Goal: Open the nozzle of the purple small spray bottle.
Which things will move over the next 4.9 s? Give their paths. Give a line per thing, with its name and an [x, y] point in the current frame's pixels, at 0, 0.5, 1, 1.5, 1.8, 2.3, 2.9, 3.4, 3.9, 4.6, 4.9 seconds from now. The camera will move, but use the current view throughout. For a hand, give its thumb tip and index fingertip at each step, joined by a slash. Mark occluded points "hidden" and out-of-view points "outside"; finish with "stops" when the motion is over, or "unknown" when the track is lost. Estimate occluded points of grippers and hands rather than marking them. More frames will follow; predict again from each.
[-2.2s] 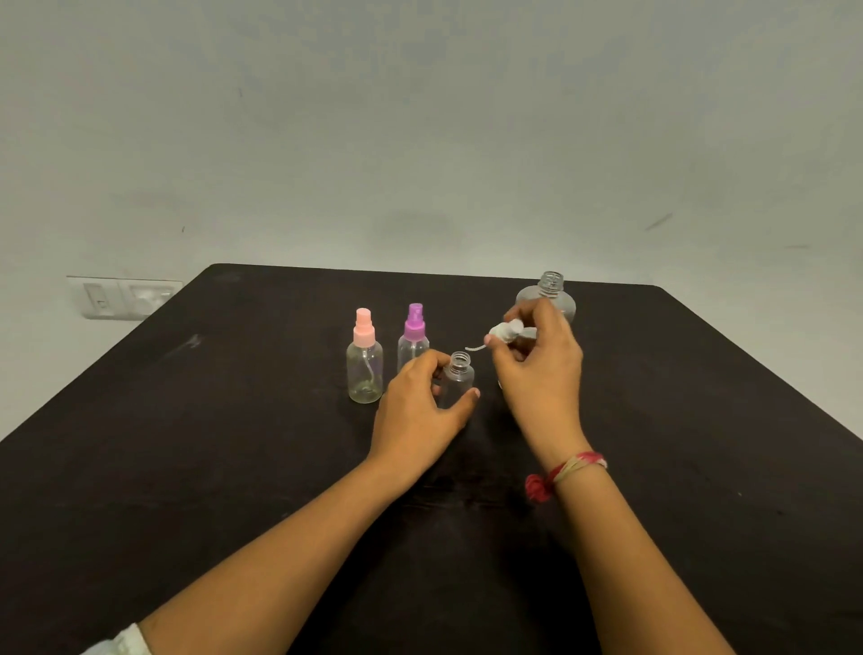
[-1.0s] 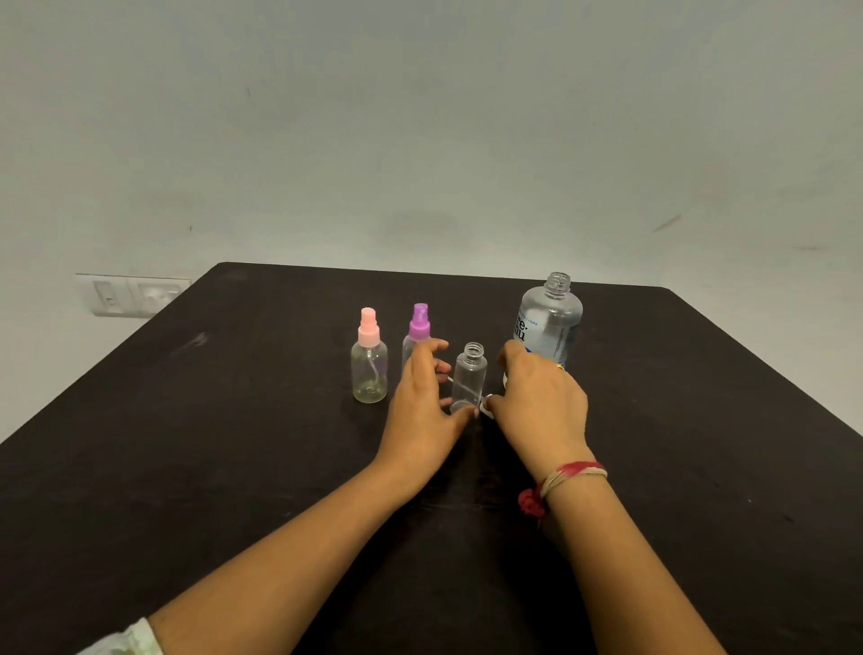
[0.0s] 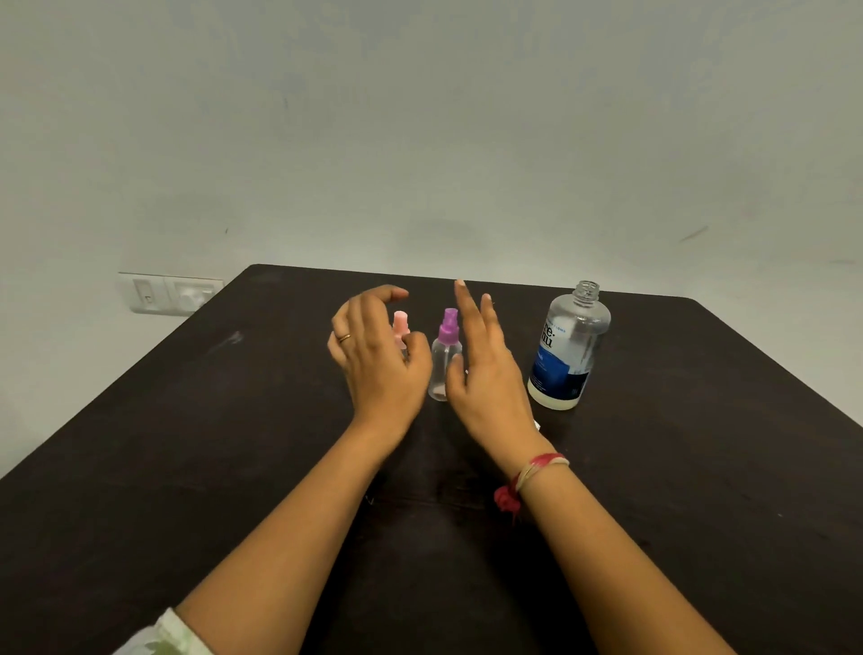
purple spray nozzle: [449, 325] [450, 326] [502, 311] [481, 319] stops
small clear plastic bottle: [444, 369] [439, 371] [475, 353] [478, 369] [474, 364] [467, 365] stops
left hand: [410, 325]/[404, 297] [418, 333]/[417, 299] [501, 374]/[471, 314] [501, 378]/[476, 349] [496, 366]/[469, 356] stops
right hand: [451, 349]/[459, 277] [436, 342]/[431, 320] [481, 316]/[501, 298] [455, 329]/[480, 317] [458, 326]/[476, 311] [454, 332]/[484, 291] [481, 332]/[488, 276] [484, 330]/[508, 261] [485, 326]/[505, 262] [460, 328]/[493, 278] [473, 327]/[482, 280]

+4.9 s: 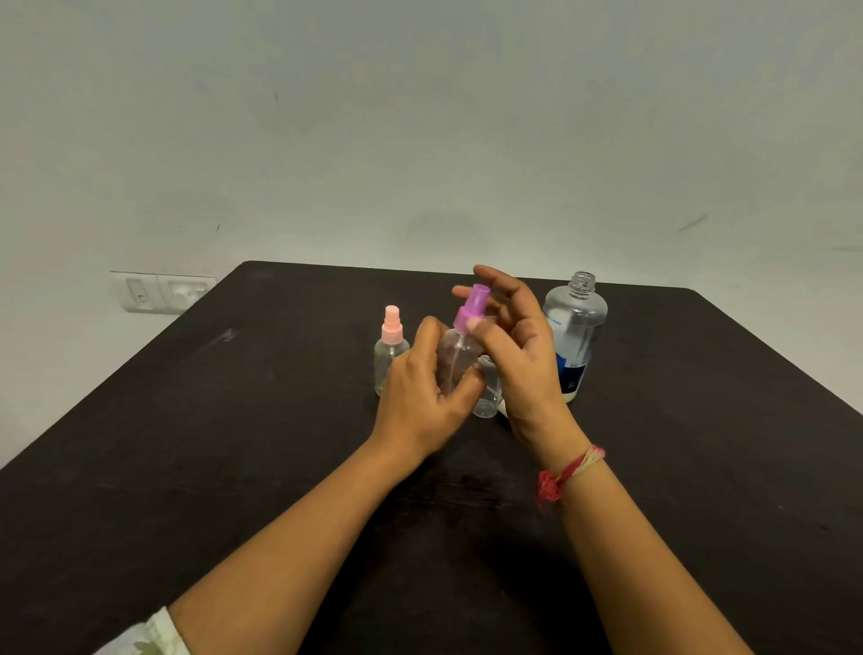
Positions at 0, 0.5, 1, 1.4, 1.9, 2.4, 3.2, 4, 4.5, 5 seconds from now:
small slim clear bottle: [488, 388] [488, 388] [488, 388] [488, 388] [488, 388] [488, 388] [506, 440] [436, 488] [434, 481] [576, 398]
purple spray nozzle: [472, 308] [474, 310] [502, 291] [551, 278] [600, 287] [526, 310] [495, 337] [464, 422] stops
small clear plastic bottle: [457, 361] [457, 361] [460, 354] [458, 351] [450, 346] [437, 358] [440, 386] stops
left hand: [484, 360]/[456, 352] [484, 362]/[456, 353] [481, 361]/[459, 356] [477, 359]/[458, 354] [467, 349]/[456, 350] [460, 351]/[430, 361] [455, 395]/[436, 371] [452, 403]/[437, 367] [455, 405]/[438, 370] [482, 345]/[441, 325]
right hand: [465, 320]/[474, 272] [469, 321]/[475, 265] [488, 302]/[506, 265] [536, 278]/[560, 259] [579, 267]/[598, 258] [506, 305]/[519, 300] [489, 329]/[492, 326] [488, 380]/[477, 366] [444, 511]/[393, 495] [570, 386]/[584, 365]

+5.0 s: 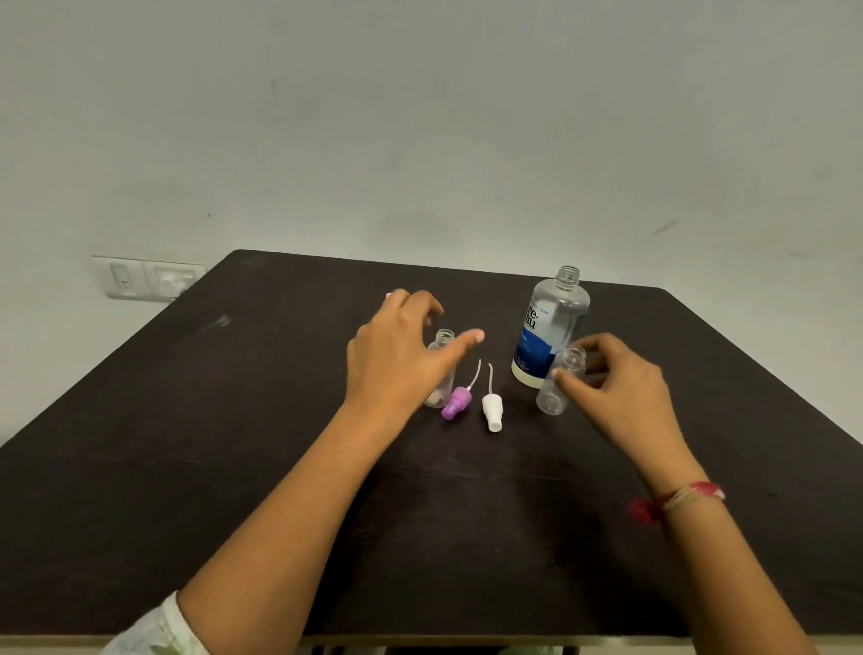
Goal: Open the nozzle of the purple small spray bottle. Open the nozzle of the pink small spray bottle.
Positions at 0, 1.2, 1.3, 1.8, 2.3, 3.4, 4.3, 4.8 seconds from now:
white spray nozzle: [492, 411] [495, 409] [497, 407] hidden hidden hidden [517, 403] [517, 403]
small slim clear bottle: [561, 381] [519, 353] stops
pink spray nozzle: hidden [390, 311] [391, 310] [391, 311] [390, 310] [477, 370] stops
small yellowish clear bottle: hidden [395, 352] [396, 352] [396, 352] [395, 352] [486, 429] [473, 425] [475, 426]
left hand: [479, 329]/[440, 311] [412, 314]/[379, 301] [411, 315]/[380, 303] [412, 320]/[384, 306] [407, 323]/[390, 324] [496, 413]/[480, 390] [485, 409]/[469, 398] [489, 410]/[471, 397]
right hand: [556, 369]/[569, 350] [468, 396]/[501, 397] [475, 394]/[501, 393] [449, 385]/[473, 379] [457, 401]/[468, 381] [448, 369]/[469, 348] [445, 395]/[462, 354] [452, 395]/[464, 335]

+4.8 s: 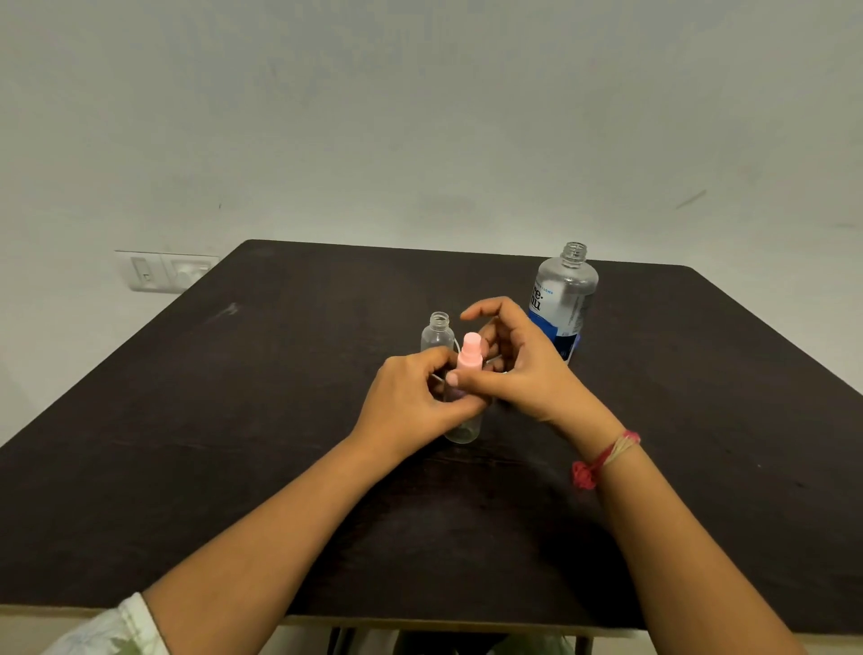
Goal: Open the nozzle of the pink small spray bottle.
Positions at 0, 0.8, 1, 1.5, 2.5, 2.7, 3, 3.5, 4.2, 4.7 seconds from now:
pink spray nozzle: [471, 354] [468, 357] [469, 357] [471, 358] [522, 296] [549, 283] [555, 279] [559, 287] [422, 381] [403, 397]
small yellowish clear bottle: [464, 411] [463, 409] [463, 409] [463, 409] [464, 406] [465, 405] [463, 405] [418, 366] [352, 341] [359, 347]
left hand: [486, 395]/[469, 381] [497, 392]/[477, 367] [495, 392]/[474, 372] [496, 393]/[473, 372] [498, 393]/[472, 376] [498, 393]/[472, 374] [498, 394]/[472, 376] [440, 333]/[416, 342] [356, 300]/[346, 324] [370, 312]/[356, 330]
right hand: [446, 379]/[459, 317] [475, 341]/[470, 324] [467, 353]/[467, 301] [485, 370]/[476, 306] [510, 316]/[517, 286] [525, 292]/[534, 277] [534, 289]/[540, 271] [534, 292]/[551, 268] [414, 386]/[428, 387] [396, 400]/[422, 406]

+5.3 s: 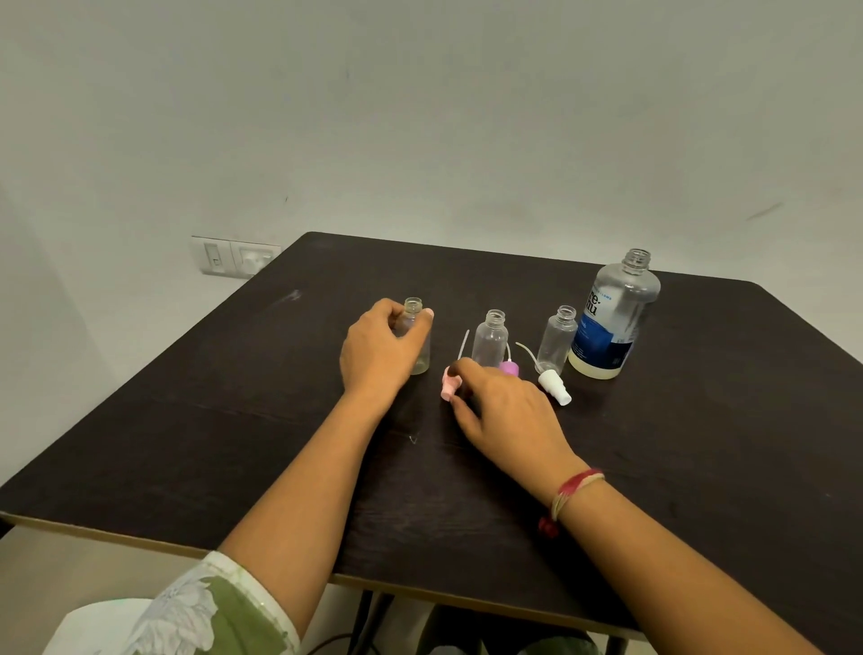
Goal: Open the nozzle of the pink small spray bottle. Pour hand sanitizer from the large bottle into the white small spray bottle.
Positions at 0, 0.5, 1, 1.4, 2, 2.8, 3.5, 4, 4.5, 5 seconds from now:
small slim clear bottle: [557, 340] [557, 340] [557, 340] [557, 340] [557, 340] [560, 341] [567, 349] [572, 352] stops
large sanitizer bottle with blue label: [614, 316] [614, 316] [614, 316] [614, 316] [633, 310] [632, 318] [700, 311] [665, 316] stops
left hand: [427, 305]/[410, 321] [448, 308]/[415, 309] [412, 282]/[368, 258] [626, 330]/[592, 274] [601, 331]/[557, 274] [580, 324]/[566, 309] [593, 325]/[583, 323] [600, 327]/[585, 322] stops
right hand: [448, 386]/[451, 377] [430, 398]/[437, 366] [448, 368]/[454, 341] [737, 247]/[782, 229] [597, 316]/[658, 271] [584, 324]/[641, 295] [645, 304]/[708, 278] [613, 333]/[662, 283] [614, 349]/[647, 289] [625, 349]/[641, 286]

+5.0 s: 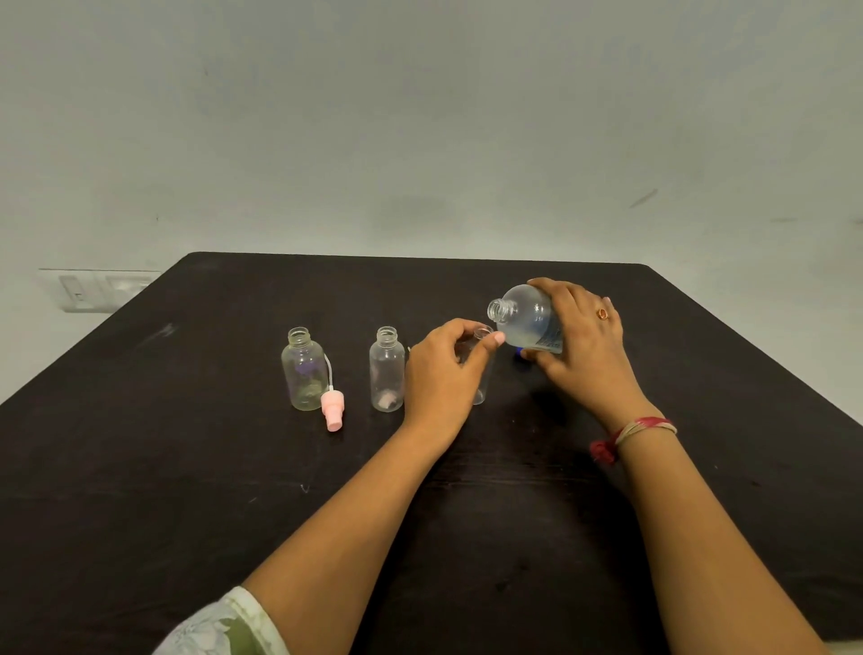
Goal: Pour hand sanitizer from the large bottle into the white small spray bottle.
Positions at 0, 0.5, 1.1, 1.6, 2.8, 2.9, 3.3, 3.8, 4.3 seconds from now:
large sanitizer bottle with blue label: [545, 319] [550, 317] [552, 315] stops
right hand: [526, 349]/[533, 284] [534, 351]/[529, 285] [538, 350]/[528, 284] [544, 346]/[532, 280] stops

